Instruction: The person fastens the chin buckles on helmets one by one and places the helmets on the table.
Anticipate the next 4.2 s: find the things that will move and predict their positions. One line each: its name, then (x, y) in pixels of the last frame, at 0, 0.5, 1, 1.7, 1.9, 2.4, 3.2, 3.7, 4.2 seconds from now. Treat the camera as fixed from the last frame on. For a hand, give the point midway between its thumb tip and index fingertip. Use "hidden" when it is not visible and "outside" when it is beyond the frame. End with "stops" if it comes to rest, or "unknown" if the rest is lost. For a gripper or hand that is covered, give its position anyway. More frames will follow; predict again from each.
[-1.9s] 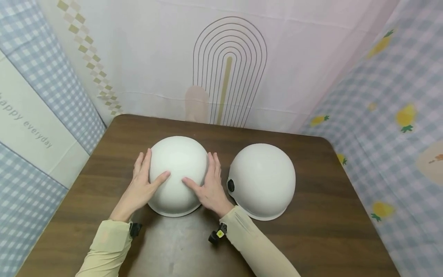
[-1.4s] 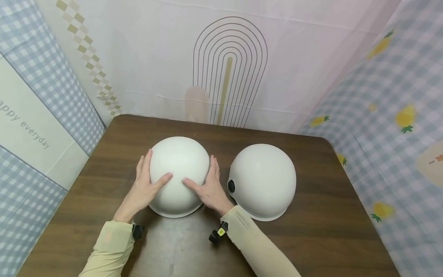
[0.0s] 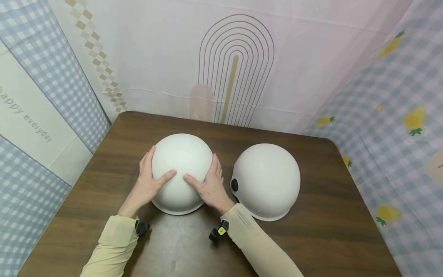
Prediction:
left hand: (166, 158) (164, 157) (162, 156) (160, 156) (159, 155) (156, 156) (153, 156) stops
right hand: (203, 162) (202, 159) (200, 156) (195, 151) (194, 151) unknown

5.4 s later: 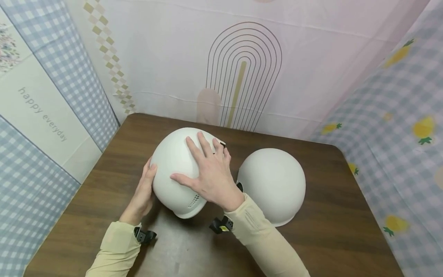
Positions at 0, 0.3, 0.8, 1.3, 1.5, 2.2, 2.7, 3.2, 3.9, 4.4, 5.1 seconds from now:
left hand: (156, 159) (158, 160) (150, 159) (155, 156) (158, 157) (162, 160) (166, 158) (183, 164) (174, 161) (171, 161) (165, 164)
right hand: (182, 156) (181, 157) (178, 157) (174, 158) (175, 158) (190, 149) (191, 149) (199, 145) (191, 147) (188, 145) (179, 147)

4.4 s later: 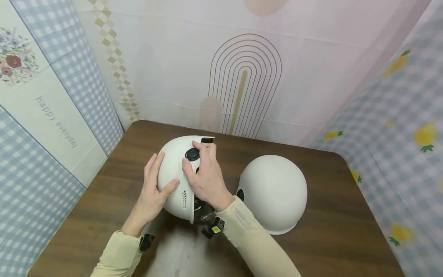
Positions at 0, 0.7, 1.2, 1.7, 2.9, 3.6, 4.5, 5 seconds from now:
white helmet with chin strap: (186, 178) (180, 179) (179, 179) (176, 178) (178, 177) (176, 177) (177, 179) (176, 184)
left hand: (173, 166) (167, 168) (166, 166) (155, 166) (147, 169) (145, 174) (146, 181) (143, 183)
right hand: (190, 150) (181, 151) (185, 145) (203, 164) (204, 176) (203, 175) (209, 170) (216, 172)

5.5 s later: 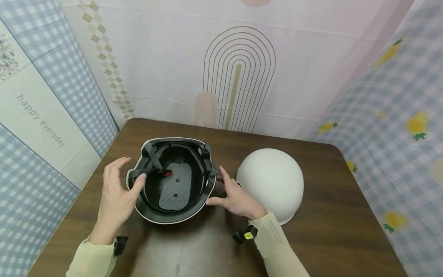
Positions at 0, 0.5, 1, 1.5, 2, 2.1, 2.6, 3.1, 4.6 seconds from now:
white helmet with chin strap: (172, 181) (174, 182) (176, 180) (177, 180) (176, 179) (176, 179) (178, 182) (182, 189) (190, 189)
left hand: (139, 167) (157, 172) (155, 169) (148, 165) (149, 169) (148, 169) (154, 170) (157, 168) (165, 168)
right hand: (215, 182) (216, 201) (218, 203) (230, 187) (252, 169) (256, 167) (283, 157) (317, 157) (248, 156)

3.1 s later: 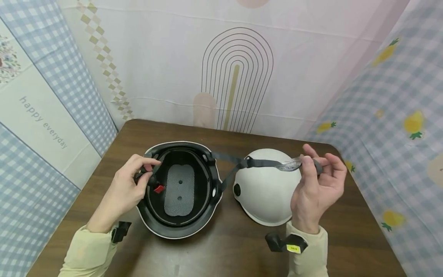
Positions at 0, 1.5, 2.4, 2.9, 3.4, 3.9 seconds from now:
left hand: (156, 169) (164, 168) (169, 169) (167, 171) (174, 171) (178, 171)
right hand: (315, 157) (246, 156) (206, 167) (202, 169) (197, 170) (196, 170)

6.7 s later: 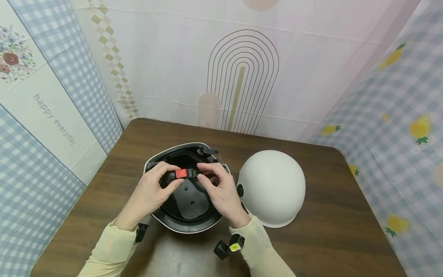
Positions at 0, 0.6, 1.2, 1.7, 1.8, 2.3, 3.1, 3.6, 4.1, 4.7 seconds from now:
white helmet with chin strap: (186, 188) (186, 188) (186, 187) (186, 189) (186, 189) (185, 184) (183, 179) (179, 178) (179, 179) (179, 175)
left hand: (184, 176) (180, 177) (157, 172) (151, 173) (152, 173) (151, 172) (149, 167) (146, 164) (152, 160) (154, 161)
right hand: (200, 170) (209, 168) (215, 166) (223, 165) (224, 165) (223, 165) (220, 167) (213, 170) (210, 175) (212, 176)

